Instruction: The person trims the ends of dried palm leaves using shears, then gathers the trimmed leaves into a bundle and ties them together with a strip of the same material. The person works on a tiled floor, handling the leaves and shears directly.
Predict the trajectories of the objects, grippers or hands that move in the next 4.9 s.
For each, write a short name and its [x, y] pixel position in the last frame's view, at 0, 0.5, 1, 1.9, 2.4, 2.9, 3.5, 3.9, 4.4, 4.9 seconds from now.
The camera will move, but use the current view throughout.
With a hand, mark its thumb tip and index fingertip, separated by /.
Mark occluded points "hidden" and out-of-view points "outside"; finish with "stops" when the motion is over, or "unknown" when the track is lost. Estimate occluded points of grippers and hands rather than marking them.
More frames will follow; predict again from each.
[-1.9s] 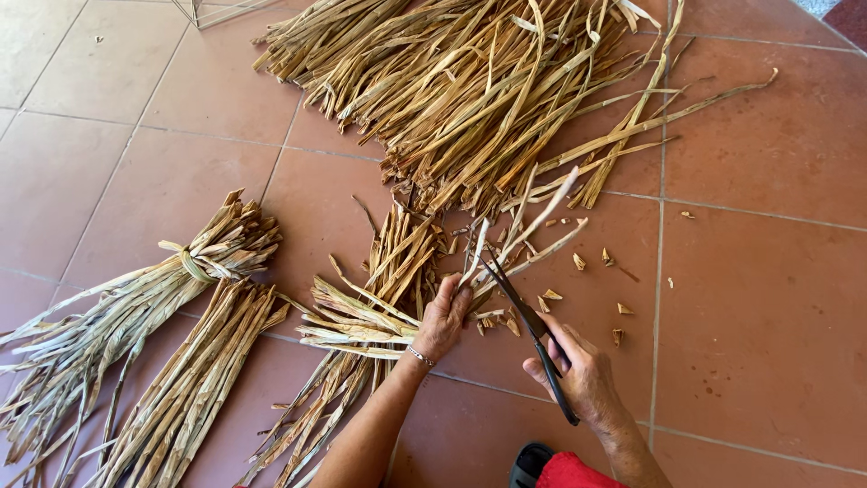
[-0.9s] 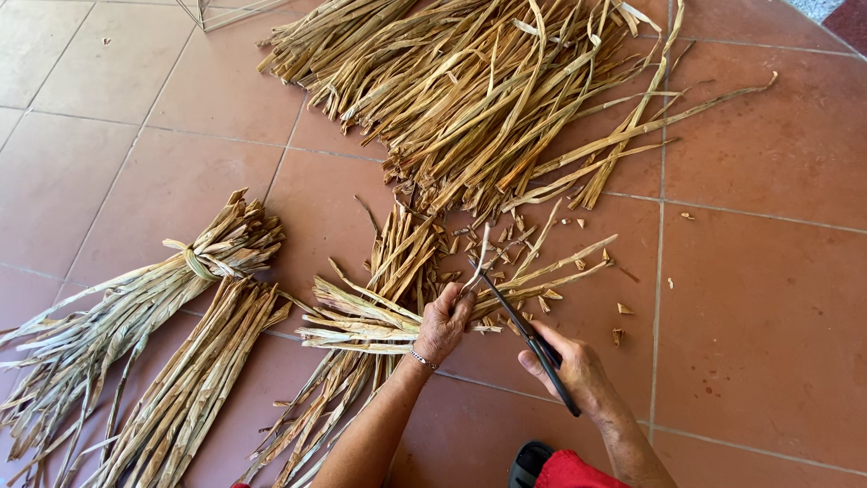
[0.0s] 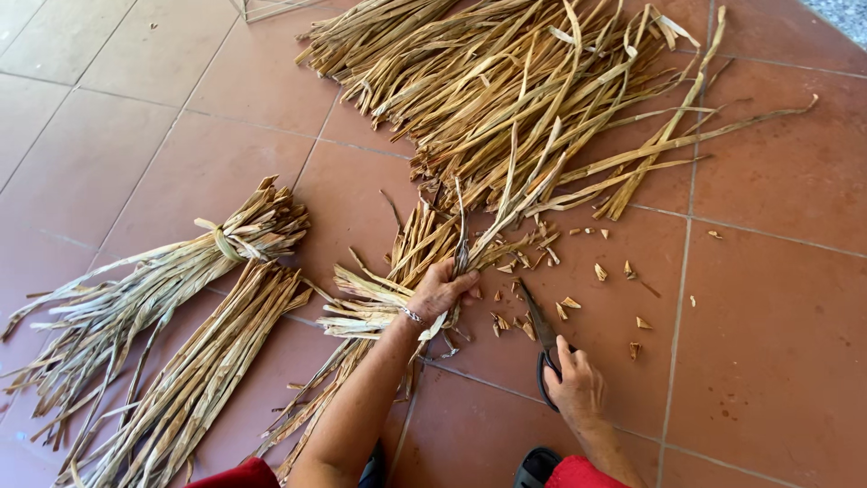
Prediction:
small bunch of pale dried leaves: [454, 278] [483, 245] [296, 174] [250, 402] [216, 406] hidden hidden hidden hidden hidden
bunch of golden dried leaves: [366, 350] [366, 350] [366, 350] [366, 350] [366, 350] [366, 350] [352, 330] [376, 310] [371, 313] [364, 332]
thick bundle of dried leaves: [206, 369] [206, 369] [206, 369] [206, 369] [206, 369] [165, 377] [161, 350] stops
left hand: [478, 277]/[477, 278] [498, 247]/[490, 232] [263, 132]/[280, 132] [225, 442]/[240, 459] [272, 359]/[269, 346] [273, 353]/[231, 307] [253, 346]/[214, 298] [380, 333]/[350, 285] [373, 332]/[363, 294] [355, 368]/[361, 330]
right hand: [548, 367]/[561, 336] [475, 360]/[495, 282] [378, 264]/[376, 169] [312, 329]/[306, 333] [301, 326]/[261, 316] [337, 323]/[314, 291] [375, 292]/[378, 283] [428, 280]/[437, 291] [413, 297]/[426, 313] [385, 278]/[382, 281]

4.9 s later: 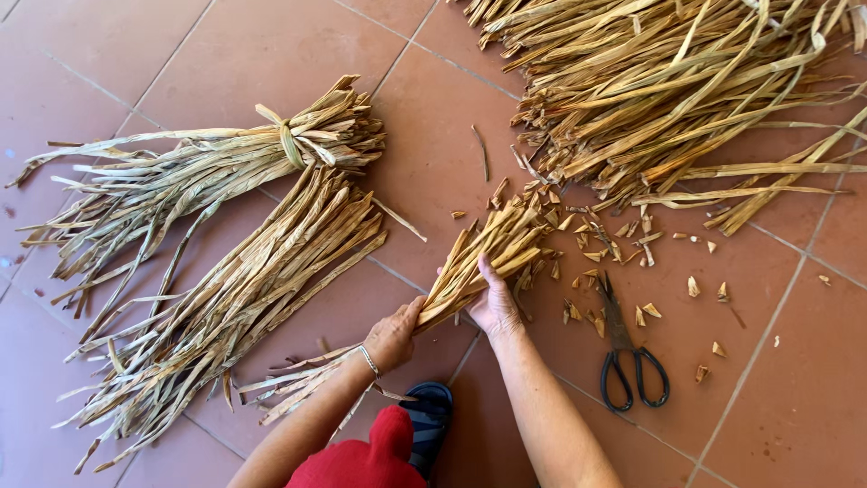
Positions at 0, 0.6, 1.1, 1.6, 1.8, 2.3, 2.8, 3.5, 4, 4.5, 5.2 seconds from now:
bunch of golden dried leaves: [436, 305] [418, 326] [420, 329] [420, 331] [419, 331] [415, 330] stops
left hand: [415, 337]/[429, 298] [424, 294]/[428, 290] [439, 263]/[432, 253] [426, 269]/[425, 265] [431, 277]/[430, 274] [429, 274]/[429, 265] [412, 251]/[408, 252] [421, 266]/[421, 256] [424, 246]/[427, 240] [440, 278]/[438, 277] [425, 267]/[423, 261]
right hand: [484, 259]/[465, 252] [456, 279]/[460, 258] [447, 281]/[451, 263] [447, 278]/[451, 264] [445, 277]/[450, 265] [442, 279]/[445, 265] [450, 271]/[445, 260] [454, 265]/[450, 258] [450, 269]/[452, 257] [455, 267]/[456, 258] [448, 270]/[451, 260]

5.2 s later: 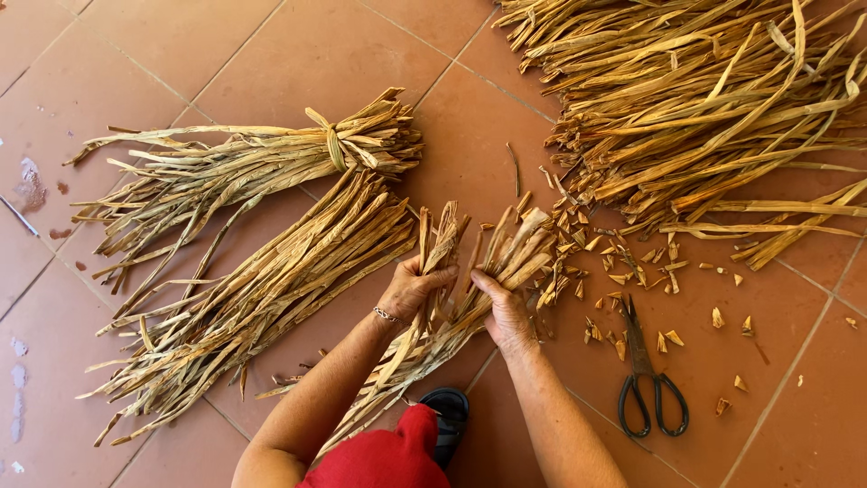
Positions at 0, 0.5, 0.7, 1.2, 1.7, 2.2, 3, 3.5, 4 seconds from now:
left hand: [454, 271]/[452, 266] [450, 267]/[451, 263] [452, 270]/[452, 270] [459, 282]/[461, 267] [466, 266]/[468, 251] [468, 279]/[469, 267] [463, 267]/[463, 250] [454, 261]/[454, 257] [453, 257]/[451, 248]
right hand: [476, 277]/[479, 268] [466, 281]/[473, 262] [468, 283]/[473, 264] [471, 277]/[477, 263] [460, 283]/[462, 265] [503, 254]/[486, 244] [468, 269]/[464, 265] [460, 273]/[463, 261] [455, 280]/[456, 277]

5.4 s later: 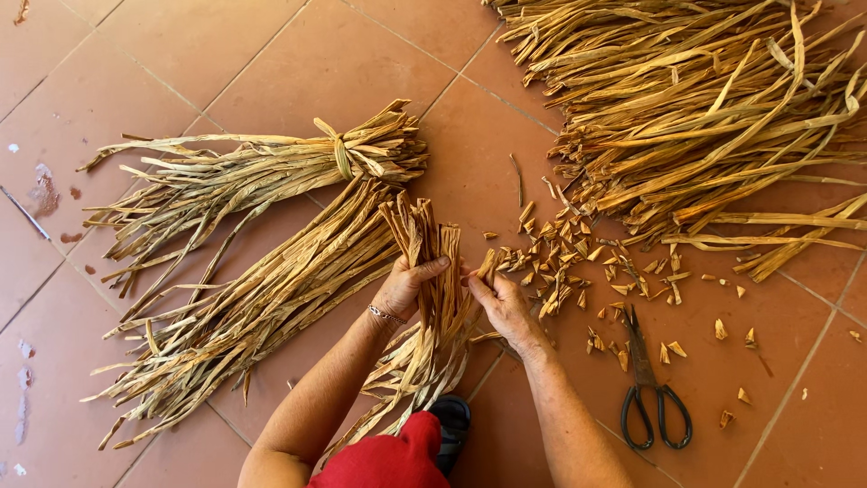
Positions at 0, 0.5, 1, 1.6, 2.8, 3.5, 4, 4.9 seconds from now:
black metal shears: [643, 371] [643, 371] [643, 371] [643, 371] [643, 371] [632, 381] [642, 382] [500, 316]
bunch of golden dried leaves: [432, 335] [433, 337] [433, 340] [435, 339] [435, 331] [446, 319] [443, 329] [436, 336]
left hand: [445, 263]/[450, 254] [461, 278]/[463, 259] [472, 286]/[472, 262] [476, 293]/[472, 263] [473, 289]/[475, 281] [494, 274]/[492, 268] [487, 273]/[487, 265] [485, 282]/[484, 277]
right hand: [471, 281]/[464, 278] [478, 276]/[485, 263] [470, 285]/[479, 265] [477, 281]/[483, 267] [538, 280]/[545, 280] [625, 409]/[653, 396] [633, 388]/[628, 383] [497, 335]/[497, 322]

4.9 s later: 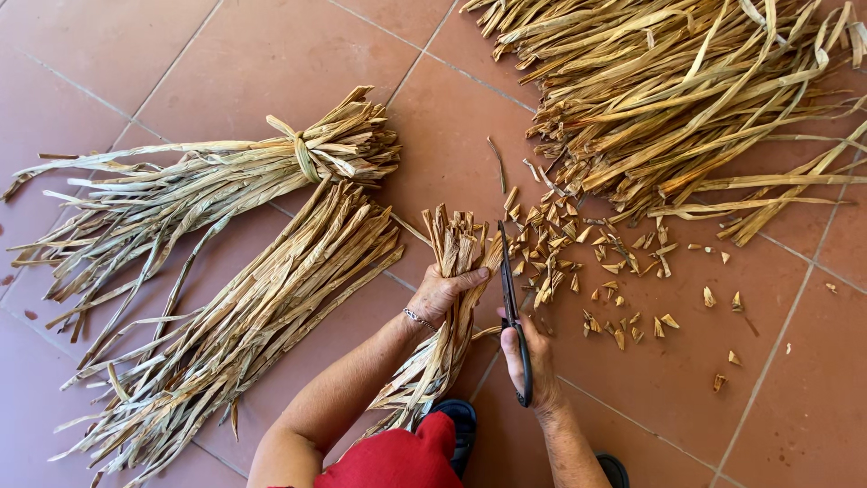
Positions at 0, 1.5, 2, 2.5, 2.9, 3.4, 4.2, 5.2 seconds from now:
black metal shears: [512, 312] [529, 302] stops
bunch of golden dried leaves: [443, 335] [435, 340] [200, 409] [196, 324] hidden hidden hidden hidden
thick bundle of dried leaves: [260, 309] [260, 309] [260, 309] [260, 309] [247, 316] [243, 320] [252, 329] [292, 329]
single thin dried leaf strip: hidden [499, 326] [589, 264] [556, 244] [548, 268] [497, 287] [491, 283] [487, 303]
left hand: [486, 273]/[483, 266] [458, 295]/[463, 278] [208, 326]/[197, 327] [267, 231]/[258, 233] [344, 248]/[315, 206] [348, 274]/[294, 205] [363, 297]/[319, 229] [362, 266]/[345, 238]
right hand: [507, 327]/[503, 310] [549, 258]/[534, 264] [652, 216]/[652, 206] [621, 183]/[613, 170] [580, 215]/[569, 209] [496, 250]/[483, 242] [483, 258]/[479, 253] [476, 283]/[472, 274]

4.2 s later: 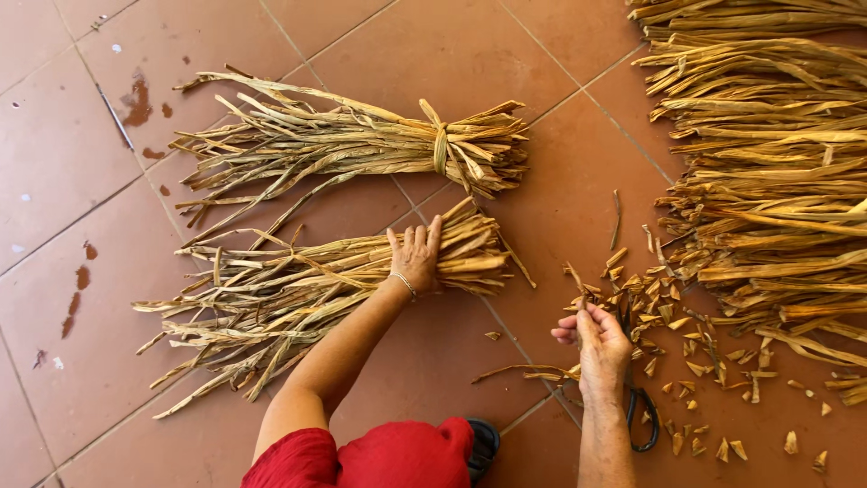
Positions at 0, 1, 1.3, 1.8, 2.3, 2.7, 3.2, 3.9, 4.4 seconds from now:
thick bundle of dried leaves: [341, 278] [390, 314] [431, 379] [425, 373] [391, 304] [392, 309] [394, 311] [418, 347] [398, 310]
single thin dried leaf strip: [580, 339] [558, 353] [544, 348] [521, 339] [496, 330] [503, 346] [508, 313] [464, 295] [492, 301]
left hand: [443, 293]/[434, 215] [464, 267]/[457, 234] [500, 348]/[516, 312] [498, 353]/[504, 318] [490, 300]/[484, 247] [468, 331]/[489, 251] [477, 323]/[494, 271] [472, 351]/[501, 271] [483, 316]/[494, 258]
right hand: [584, 312]/[579, 304] [556, 330]/[554, 319] [516, 308]/[511, 299] [513, 311]/[510, 304] [495, 335]/[494, 331] [509, 330]/[497, 321] [517, 319]/[511, 307] [514, 311]/[509, 309] [489, 319]/[485, 326]

